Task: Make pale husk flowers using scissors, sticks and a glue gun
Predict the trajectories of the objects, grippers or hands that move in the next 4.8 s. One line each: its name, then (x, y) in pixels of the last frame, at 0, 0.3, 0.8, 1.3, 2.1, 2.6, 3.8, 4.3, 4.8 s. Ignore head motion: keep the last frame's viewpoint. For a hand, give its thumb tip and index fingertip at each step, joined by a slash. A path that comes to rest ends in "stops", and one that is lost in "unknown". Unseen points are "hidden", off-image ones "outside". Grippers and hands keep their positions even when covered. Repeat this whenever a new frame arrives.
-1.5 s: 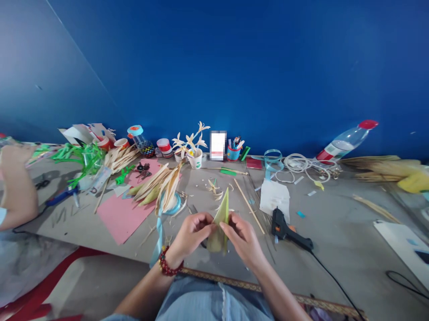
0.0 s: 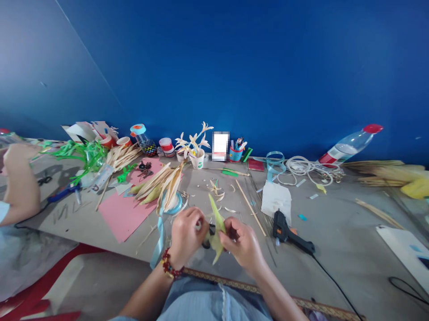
pale green corn husk: (218, 229) (232, 227) (185, 220) (155, 205) stops
narrow pale husk strip: (200, 223) (163, 204) (185, 217) (197, 214) (202, 214) (203, 216) (206, 224) (210, 225) (221, 228)
left hand: (201, 220)/(202, 226) (170, 204)/(172, 205) (182, 205)/(183, 208) (190, 212)/(194, 213) (205, 216)/(209, 213) (205, 212)/(202, 230) (200, 209)/(203, 236) (205, 212)/(208, 238) (214, 228)/(221, 220)
right hand: (220, 232)/(226, 237) (228, 226)/(229, 231) (194, 236)/(196, 233) (207, 228)/(206, 212) (236, 229)/(231, 232) (240, 231)/(234, 233) (233, 239)/(232, 244) (222, 232)/(221, 239) (224, 230)/(229, 240)

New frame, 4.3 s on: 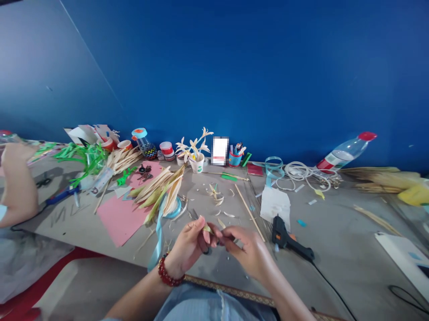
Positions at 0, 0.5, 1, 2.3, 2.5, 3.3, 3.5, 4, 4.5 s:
narrow pale husk strip: (208, 229) (219, 233) (220, 238) (219, 232) (218, 233) (219, 233) (219, 235) (219, 231) (219, 222)
left hand: (204, 216)/(207, 242) (212, 232)/(220, 224) (215, 238)/(213, 238) (218, 232)/(215, 235) (217, 231)/(215, 234) (216, 230)/(215, 230) (218, 235)/(215, 233) (218, 227)/(215, 230) (217, 227)/(217, 233)
right hand: (221, 237)/(219, 244) (222, 235)/(227, 245) (226, 237)/(228, 248) (222, 235)/(220, 240) (223, 236)/(221, 243) (227, 234)/(223, 238) (226, 236)/(221, 241) (227, 239)/(219, 238) (225, 231)/(221, 232)

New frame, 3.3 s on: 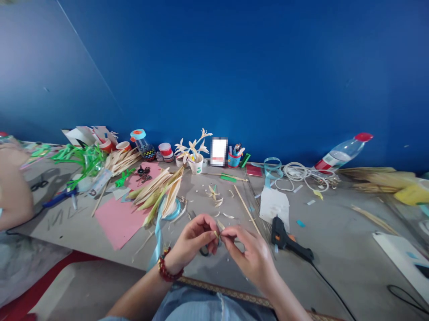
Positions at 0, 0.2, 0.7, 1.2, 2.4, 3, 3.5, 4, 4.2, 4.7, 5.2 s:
narrow pale husk strip: (219, 235) (218, 236) (219, 232) (219, 224) (222, 235) stops
left hand: (216, 232)/(214, 231) (218, 237)/(215, 235) (218, 228)/(215, 232) (216, 228)/(216, 235) (220, 232)/(216, 238) (220, 231)/(216, 239) (219, 231)/(216, 238) (215, 232)/(216, 232) (213, 232)/(215, 233) (218, 236)/(218, 241) (219, 235)/(223, 239)
right hand: (227, 236)/(223, 240) (226, 238)/(221, 242) (227, 240)/(219, 240) (224, 233)/(220, 233) (231, 240)/(230, 241) (236, 238)/(234, 242) (229, 236)/(225, 238) (233, 233)/(230, 239) (235, 232)/(232, 238) (235, 233)/(233, 239) (224, 242)/(223, 250)

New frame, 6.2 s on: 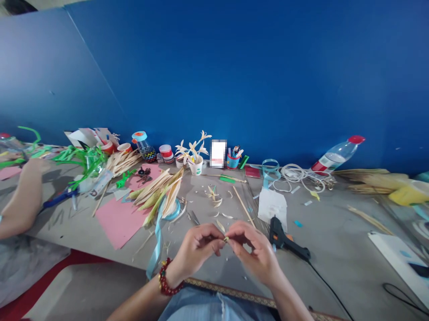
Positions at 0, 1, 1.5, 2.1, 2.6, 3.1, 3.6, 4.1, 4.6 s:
narrow pale husk strip: (225, 240) (222, 242) (221, 235) (218, 223) (219, 222) (218, 220) stops
left hand: (225, 242)/(224, 245) (222, 241)/(221, 243) (222, 237)/(220, 238) (216, 224)/(214, 225) (217, 222)/(214, 224) (216, 219)/(213, 220) (214, 215)/(211, 216) (216, 216)/(214, 217) (217, 218)/(214, 219)
right hand: (231, 239)/(227, 239) (227, 238)/(223, 239) (228, 231)/(224, 233) (241, 230)/(241, 231) (247, 229)/(243, 230) unknown

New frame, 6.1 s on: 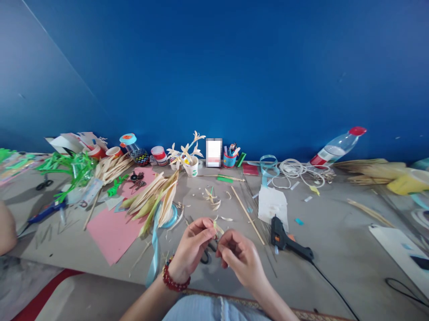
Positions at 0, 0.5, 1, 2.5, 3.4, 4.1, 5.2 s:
narrow pale husk strip: (217, 228) (216, 229) (215, 228) (216, 229) (219, 232) (218, 232) (222, 248)
left hand: (214, 230)/(211, 231) (214, 229)/(212, 233) (213, 229)/(209, 232) (212, 232)/(216, 232) (218, 233)/(215, 234) (219, 233)/(218, 235) (224, 246)/(223, 246)
right hand: (224, 251)/(222, 251) (223, 250)/(221, 251) (222, 250)/(220, 252) (219, 246)/(224, 249) (222, 247)/(221, 252) (223, 245)/(223, 251) (226, 239)/(225, 241)

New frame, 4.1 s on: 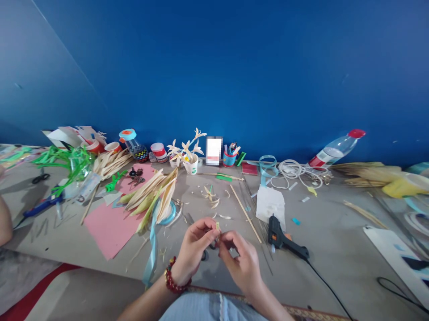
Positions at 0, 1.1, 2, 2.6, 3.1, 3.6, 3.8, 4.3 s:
narrow pale husk strip: (217, 229) (221, 245) (223, 238) (222, 239) (223, 239) (223, 239) (223, 237) (224, 235)
left hand: (218, 230)/(217, 232) (223, 243)/(221, 243) (223, 238)/(222, 243) (220, 238)/(219, 242) (222, 239)/(219, 243) (221, 236)/(221, 244) (224, 241)/(221, 242) (224, 239)/(222, 240)
right hand: (222, 242)/(221, 248) (225, 236)/(224, 238) (225, 233)/(226, 237) (225, 235)/(223, 237) (226, 236)/(227, 239) stops

